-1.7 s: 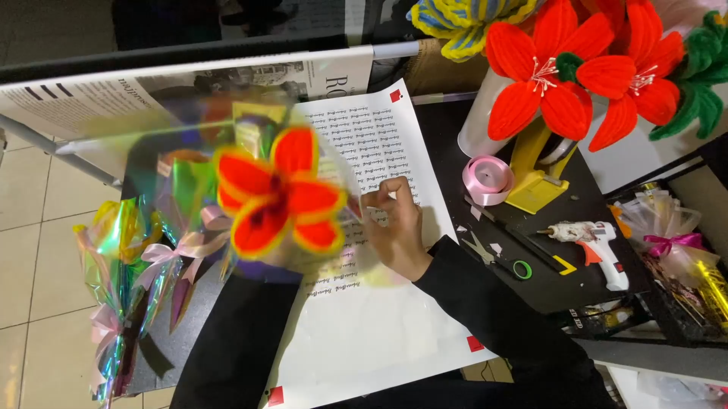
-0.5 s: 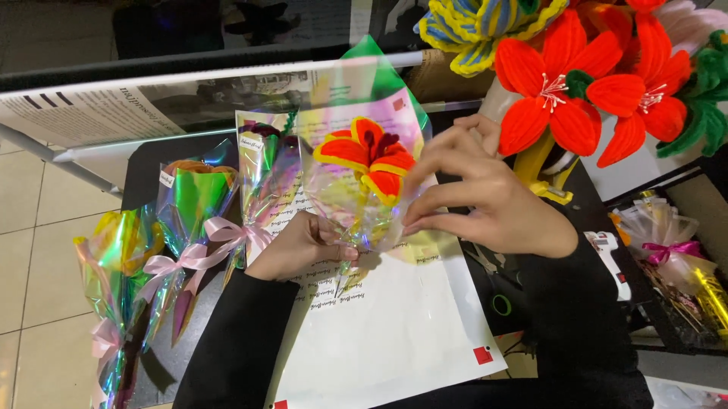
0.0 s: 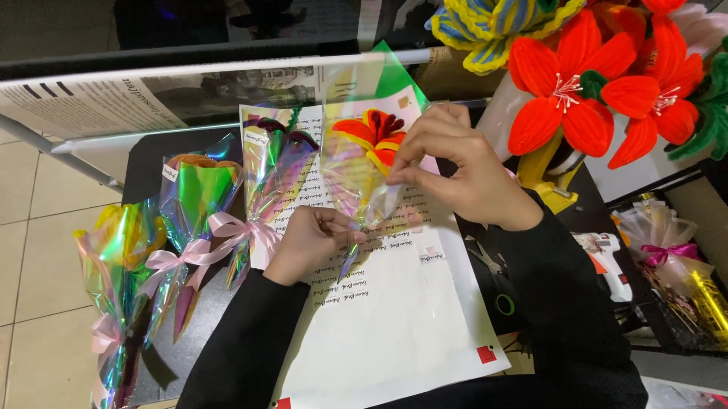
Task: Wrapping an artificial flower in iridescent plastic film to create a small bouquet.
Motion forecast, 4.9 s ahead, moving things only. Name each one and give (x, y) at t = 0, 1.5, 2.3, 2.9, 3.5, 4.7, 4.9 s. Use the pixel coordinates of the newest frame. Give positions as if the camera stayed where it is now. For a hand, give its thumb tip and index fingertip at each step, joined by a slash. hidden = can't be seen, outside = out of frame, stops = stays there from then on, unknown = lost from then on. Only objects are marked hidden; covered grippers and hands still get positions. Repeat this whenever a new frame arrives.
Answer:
red and yellow flower in iridescent film: (366, 153) (394, 148) (330, 187) (334, 139) (330, 125) (344, 122) (345, 123)
left hand: (364, 237)/(354, 235) (289, 183)/(293, 181) (308, 204)/(308, 168) (334, 215)/(336, 209) (346, 216)/(337, 215) (349, 221)/(339, 225) (351, 224)/(343, 226)
right hand: (391, 174)/(394, 183) (487, 66)/(489, 98) (565, 95)/(532, 76) (421, 181)/(410, 157) (350, 174)/(355, 172) (358, 137)/(367, 143) (353, 129)/(367, 137)

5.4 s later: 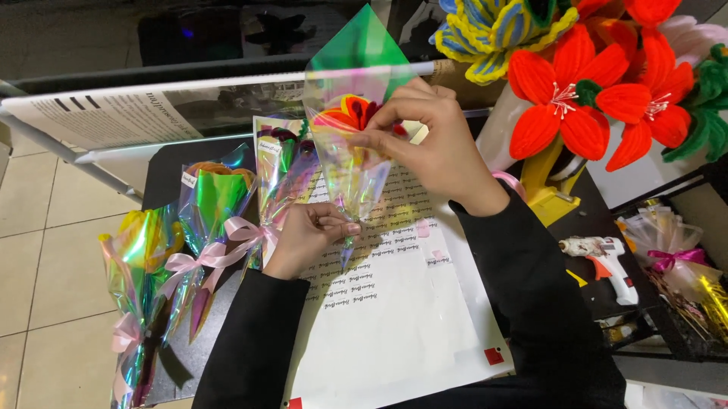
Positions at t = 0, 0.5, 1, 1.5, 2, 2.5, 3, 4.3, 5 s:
red and yellow flower in iridescent film: (350, 130) (356, 135) (313, 136) (326, 137) (318, 164) (313, 112) (295, 142) (316, 146) (295, 139)
left hand: (361, 229)/(355, 230) (363, 227)/(357, 231) (344, 202)/(334, 210) (335, 206)/(332, 215) (335, 202)/(333, 209) (362, 212)/(344, 213) (374, 219)/(352, 209) (367, 212)/(355, 195) (366, 220)/(352, 203)
right hand: (352, 140)/(367, 148) (392, 166)/(380, 128) (434, 149)/(431, 145) (380, 202)/(375, 191) (383, 208)/(376, 203) (363, 223)/(354, 213) (364, 222)/(361, 216) (363, 219)/(363, 214) (367, 224)/(362, 217)

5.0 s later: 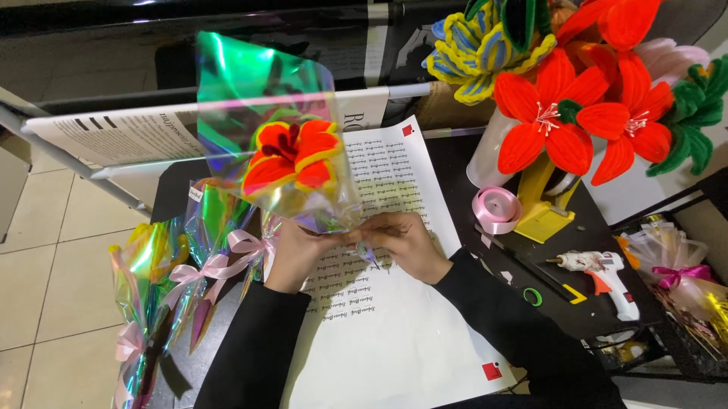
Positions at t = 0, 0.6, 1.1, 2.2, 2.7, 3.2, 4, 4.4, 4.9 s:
red and yellow flower in iridescent film: (292, 156) (300, 186) (284, 204) (378, 133) (366, 142) (330, 135) (349, 178) (339, 182) (335, 138)
left hand: (359, 233)/(346, 216) (354, 240)/(337, 206) (352, 234)/(339, 209) (365, 218)/(362, 214) (364, 220)/(361, 214) (362, 220)/(361, 217) (365, 230)/(367, 223) (355, 223)/(355, 214) (364, 226)/(361, 220)
right hand: (361, 237)/(357, 230) (362, 240)/(358, 233) (363, 242)/(365, 241) (369, 215)/(365, 210) (368, 221)/(367, 216) (367, 223)/(367, 218) (370, 245)/(377, 225) (368, 235)/(363, 220) (371, 228)/(365, 224)

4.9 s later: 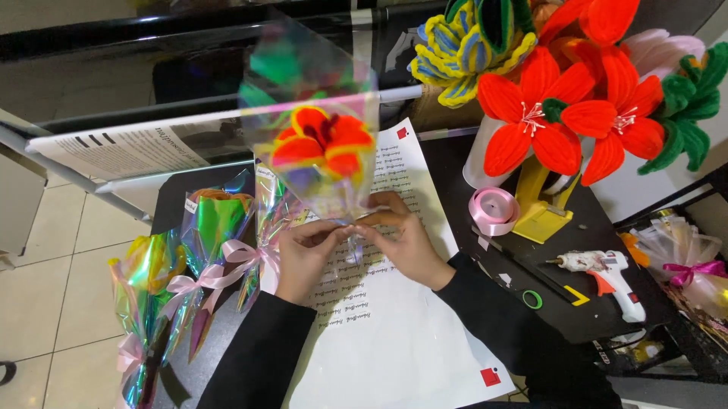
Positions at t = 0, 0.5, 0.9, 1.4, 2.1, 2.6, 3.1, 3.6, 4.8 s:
red and yellow flower in iridescent film: (321, 144) (293, 151) (271, 191) (246, 219) (301, 187) (308, 225) (284, 203) (304, 185) (293, 146)
left hand: (354, 231)/(350, 225) (354, 225)/(349, 221) (345, 224)/(338, 211) (352, 232)/(349, 220) (354, 240)/(340, 208) (352, 231)/(340, 200) (334, 224)/(330, 200) (360, 240)/(354, 222) (336, 221)/(342, 226)
right hand: (360, 233)/(354, 230) (350, 239)/(352, 229) (357, 232)/(354, 227) (357, 229)/(352, 231) (359, 235)/(355, 237) (351, 265)/(341, 261) (363, 232)/(355, 229) (367, 234)/(363, 236) (354, 227)/(341, 230)

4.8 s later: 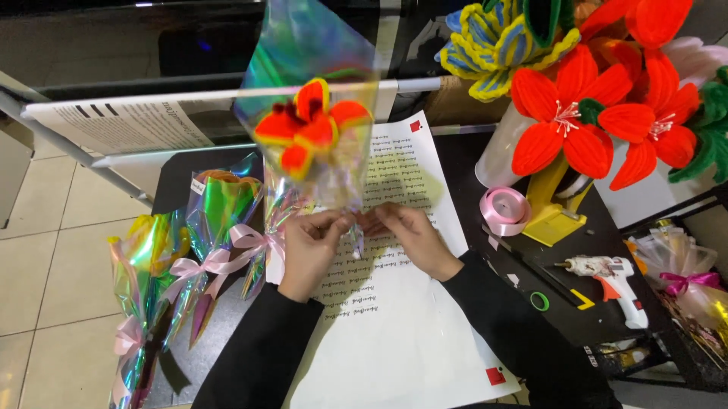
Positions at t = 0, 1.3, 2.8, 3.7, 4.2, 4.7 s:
red and yellow flower in iridescent film: (313, 131) (293, 120) (316, 126) (312, 128) (327, 138) (350, 172)
right hand: (370, 218)/(356, 220) (353, 253)/(363, 263) (356, 247)/(351, 240) (355, 259)/(347, 248) (369, 229)/(369, 221) (372, 234)/(366, 224)

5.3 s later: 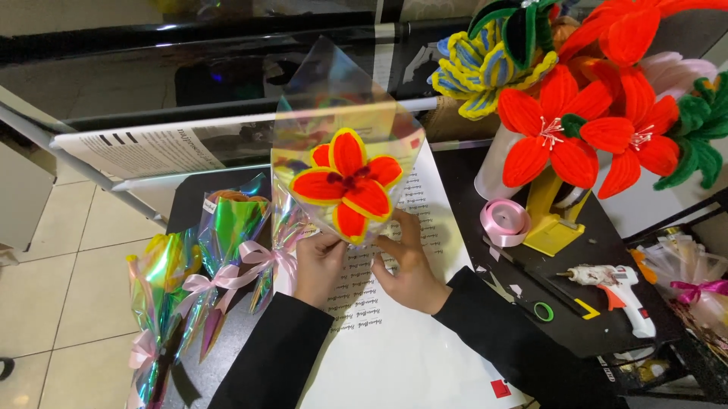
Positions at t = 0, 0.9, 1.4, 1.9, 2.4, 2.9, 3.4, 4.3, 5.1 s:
red and yellow flower in iridescent film: (346, 180) (341, 170) (336, 165) (330, 157) (327, 146) (355, 152) (370, 161) (386, 177) (397, 184)
left hand: (350, 238)/(360, 236) (336, 234)/(349, 231) (339, 231)/(349, 229) (339, 229)/(346, 225) (335, 227)/(340, 223) (313, 220)/(312, 210) (318, 226)/(319, 213) (318, 228)/(322, 212) (322, 228)/(327, 214)
right hand: (380, 255)/(361, 244) (401, 225)/(390, 225) (399, 227)/(386, 227) (398, 227)/(385, 227) (396, 227)/(385, 227) (410, 210)/(400, 203) (465, 134)/(404, 142) (417, 194)/(392, 175) (442, 202)/(404, 189)

